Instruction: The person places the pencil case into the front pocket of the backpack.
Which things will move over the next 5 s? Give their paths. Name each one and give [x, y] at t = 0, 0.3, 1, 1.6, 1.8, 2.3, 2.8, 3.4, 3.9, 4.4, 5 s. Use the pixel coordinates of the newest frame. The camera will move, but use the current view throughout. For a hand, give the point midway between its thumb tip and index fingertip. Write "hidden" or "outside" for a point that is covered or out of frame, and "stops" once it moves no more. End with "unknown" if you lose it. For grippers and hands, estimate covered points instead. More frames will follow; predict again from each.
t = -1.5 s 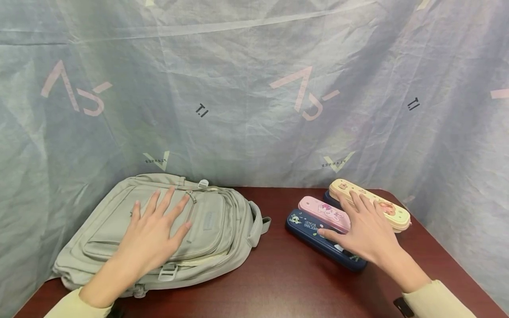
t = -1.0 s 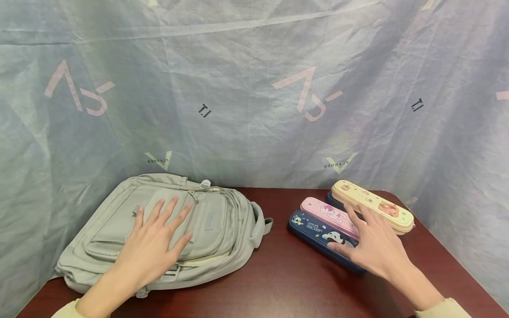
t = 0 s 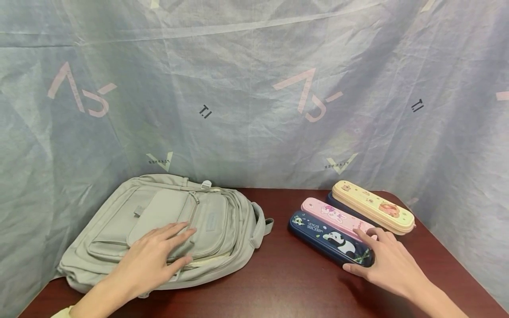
navy panda pencil case: [330, 240] [330, 240] [330, 240] [330, 241] [328, 242] [328, 248] [328, 249] stops
left hand: [194, 245] [195, 252] [200, 260] [192, 269] [193, 265] [191, 271] [200, 272] [198, 264] [192, 252] [191, 245] [189, 234]
right hand: [351, 249] [353, 256] [355, 254] [355, 254] [355, 255] stops

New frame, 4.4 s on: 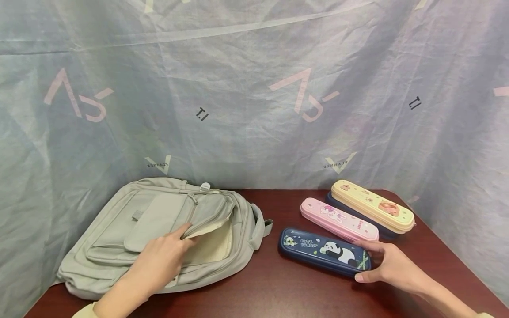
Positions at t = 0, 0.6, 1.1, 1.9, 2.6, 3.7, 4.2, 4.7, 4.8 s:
navy panda pencil case: [325, 252] [325, 254] [327, 254] [327, 254] [328, 254] [330, 248] [323, 235] [304, 226] [300, 225]
left hand: [189, 248] [187, 237] [185, 234] [178, 225] [173, 223] [158, 215] [153, 213] [149, 212] [148, 212]
right hand: [356, 259] [358, 257] [359, 259] [358, 260] [358, 258] [359, 250] [353, 238] [333, 226] [328, 225]

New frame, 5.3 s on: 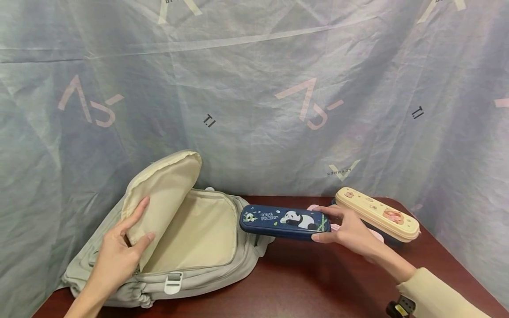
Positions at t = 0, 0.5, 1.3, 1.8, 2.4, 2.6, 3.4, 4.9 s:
navy panda pencil case: [285, 222] [266, 214] [242, 212] [226, 206] [209, 206] [204, 206] [189, 209] [178, 214]
left hand: [153, 214] [152, 213] [153, 214] [149, 213] [145, 212] stops
right hand: [313, 221] [293, 214] [269, 210] [252, 205] [235, 203] [230, 203] [213, 203] [202, 209]

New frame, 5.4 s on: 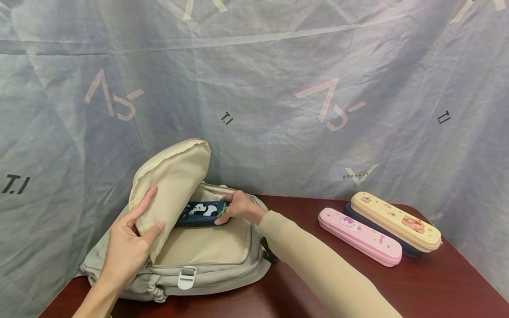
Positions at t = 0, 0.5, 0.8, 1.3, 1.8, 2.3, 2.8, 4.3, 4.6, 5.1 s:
pink bunny pencil case: [360, 237] [360, 237] [360, 237] [360, 237] [360, 237] [360, 237] [360, 237] [355, 239] [354, 247] [352, 250]
right hand: [218, 211] [222, 213] [224, 213] [251, 222] [325, 246] [382, 255] [397, 254] [385, 251] [385, 254] [383, 257]

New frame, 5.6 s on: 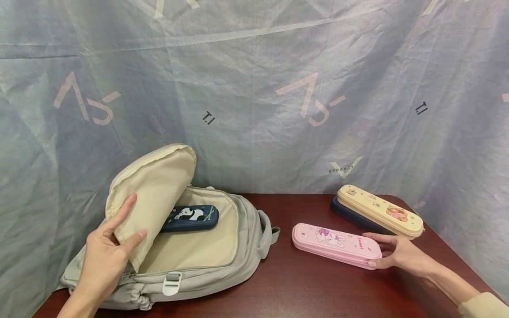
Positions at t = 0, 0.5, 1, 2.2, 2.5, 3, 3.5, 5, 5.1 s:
pink bunny pencil case: [336, 246] [337, 246] [337, 245] [321, 231] [310, 231] [296, 230] [278, 229] [217, 231] [213, 232]
right hand: [369, 249] [369, 250] [369, 247] [352, 231] [343, 230] [328, 228] [310, 226] [251, 226] [249, 227]

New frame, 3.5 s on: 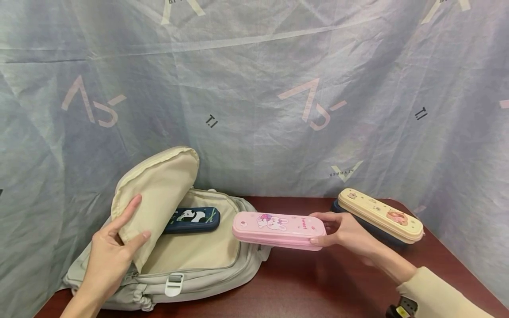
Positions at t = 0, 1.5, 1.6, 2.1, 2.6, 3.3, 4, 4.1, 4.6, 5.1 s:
pink bunny pencil case: [279, 231] [219, 232] [216, 233] [200, 238] [191, 240] [183, 241] stops
right hand: [311, 229] [253, 228] [251, 229] [234, 232] [219, 236] [210, 237] stops

